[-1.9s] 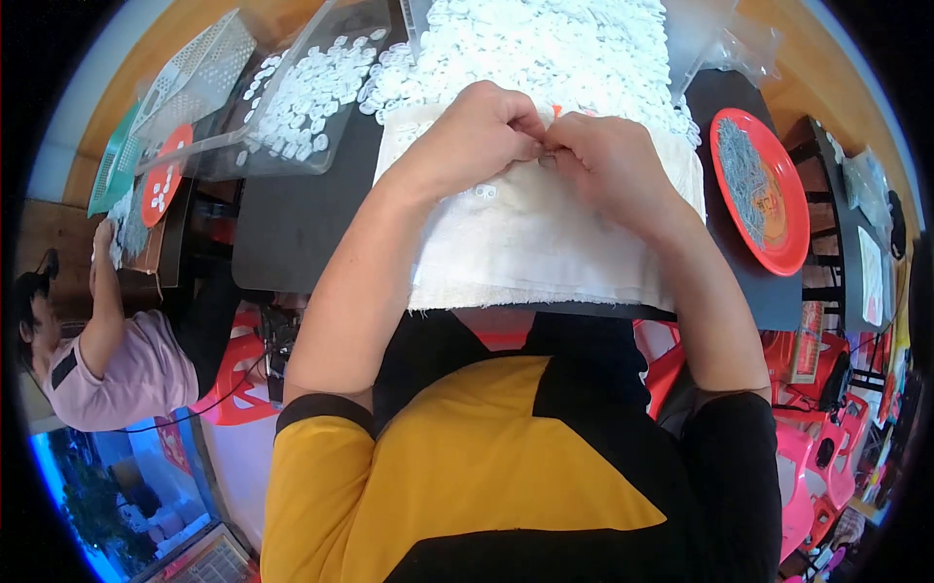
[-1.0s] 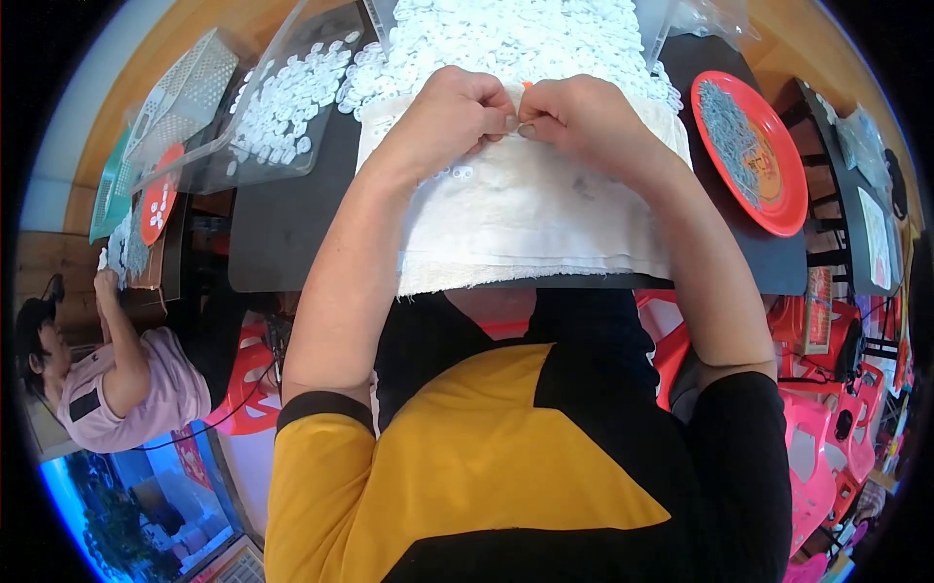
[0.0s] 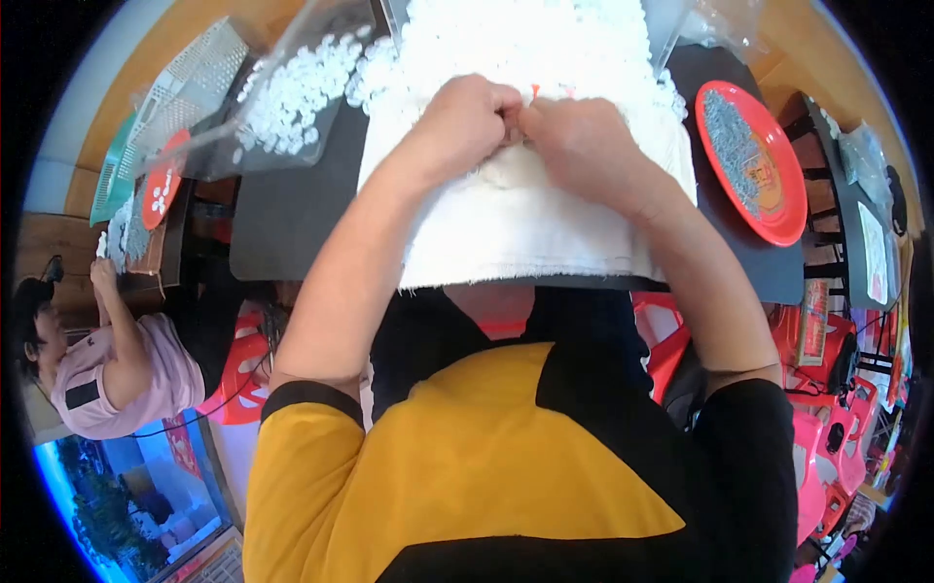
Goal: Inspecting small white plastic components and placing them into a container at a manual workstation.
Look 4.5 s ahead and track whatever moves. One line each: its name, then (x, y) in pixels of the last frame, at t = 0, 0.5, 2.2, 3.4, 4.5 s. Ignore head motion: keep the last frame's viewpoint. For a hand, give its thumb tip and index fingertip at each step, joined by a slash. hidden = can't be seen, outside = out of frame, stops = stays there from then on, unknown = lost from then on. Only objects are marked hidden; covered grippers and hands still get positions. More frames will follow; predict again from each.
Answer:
white plastic buckle piece: (534, 119) (548, 102) (538, 100) hidden hidden
left hand: (503, 129)/(509, 139) (546, 132)/(542, 99) (557, 117)/(541, 93) (424, 152)/(400, 124) (441, 126)/(439, 114)
right hand: (537, 137)/(529, 128) (564, 105)/(568, 113) (568, 69)/(559, 89) (575, 65)/(571, 82) (487, 115)/(485, 109)

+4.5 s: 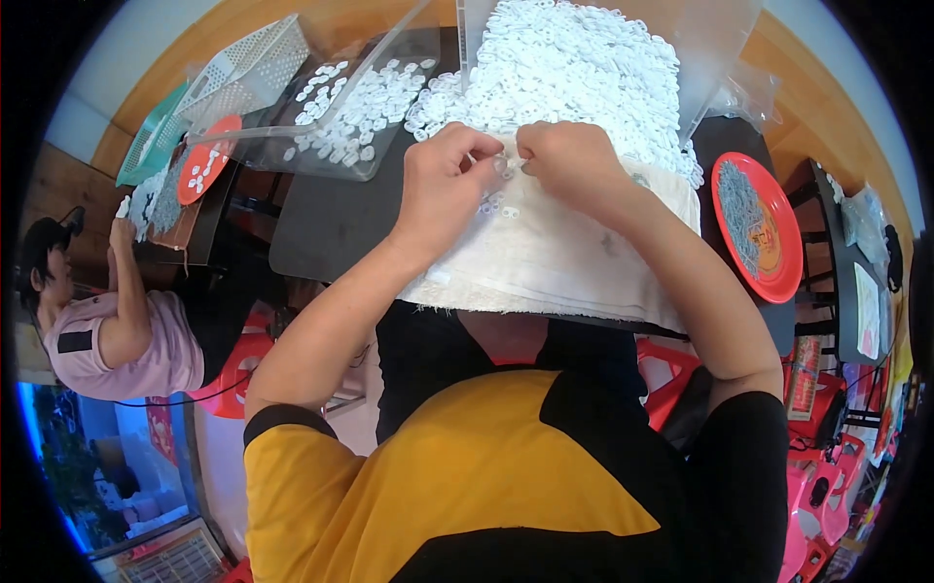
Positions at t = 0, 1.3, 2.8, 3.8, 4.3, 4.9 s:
small white plastic insert: (502, 163) (545, 139) (583, 128) (580, 136) stops
left hand: (497, 166)/(496, 155) (538, 134)/(542, 138) (580, 124)/(579, 127) (579, 135)/(581, 136) (565, 133)/(566, 135) (570, 141)/(571, 147)
right hand: (534, 162)/(532, 156) (567, 172)/(569, 170) (598, 132)/(590, 123) (596, 140)/(589, 133) (594, 132)/(592, 122) (587, 143)/(588, 149)

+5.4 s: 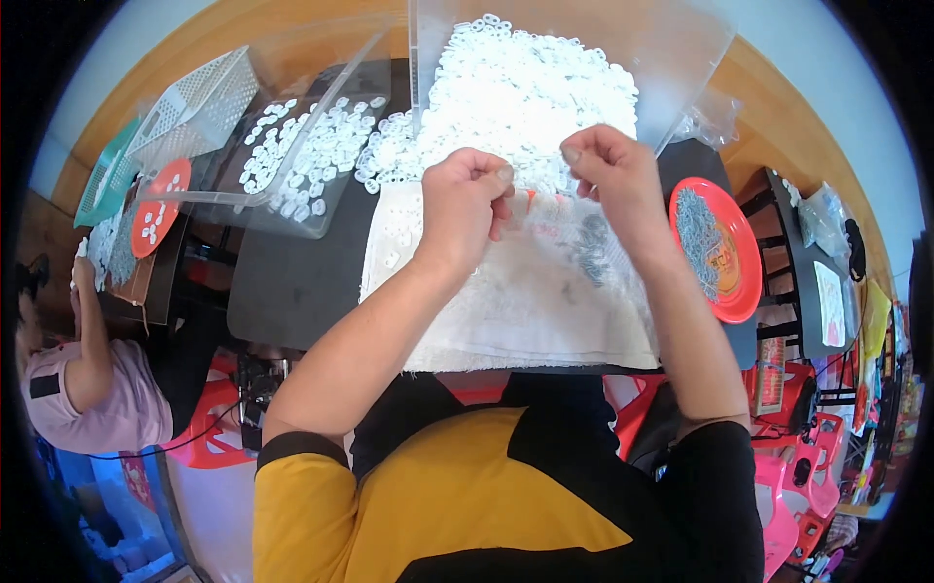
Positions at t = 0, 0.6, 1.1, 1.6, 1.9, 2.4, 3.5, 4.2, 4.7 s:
small white plastic insert: hidden hidden (526, 168) (531, 171) (529, 173) (533, 174) (512, 166) (506, 158) (527, 188)
white plastic oval ring: hidden hidden (560, 158) (548, 165) (544, 170) (545, 172) (521, 198) (488, 212) (551, 176)
left hand: (508, 173)/(508, 178) (506, 166)/(504, 171) (521, 169)/(521, 173) (523, 171)/(525, 178) (521, 172)/(523, 177) (523, 173)/(526, 178) (498, 158)/(506, 163) (494, 156)/(514, 164) (512, 179)/(517, 180)
right hand: (563, 148)/(561, 154) (536, 131)/(539, 122) (565, 160)/(565, 160) (560, 171)/(555, 162) (554, 175)/(551, 163) (562, 171)/(549, 165) (538, 202)/(531, 188) (504, 228)/(496, 207) (561, 182)/(554, 173)

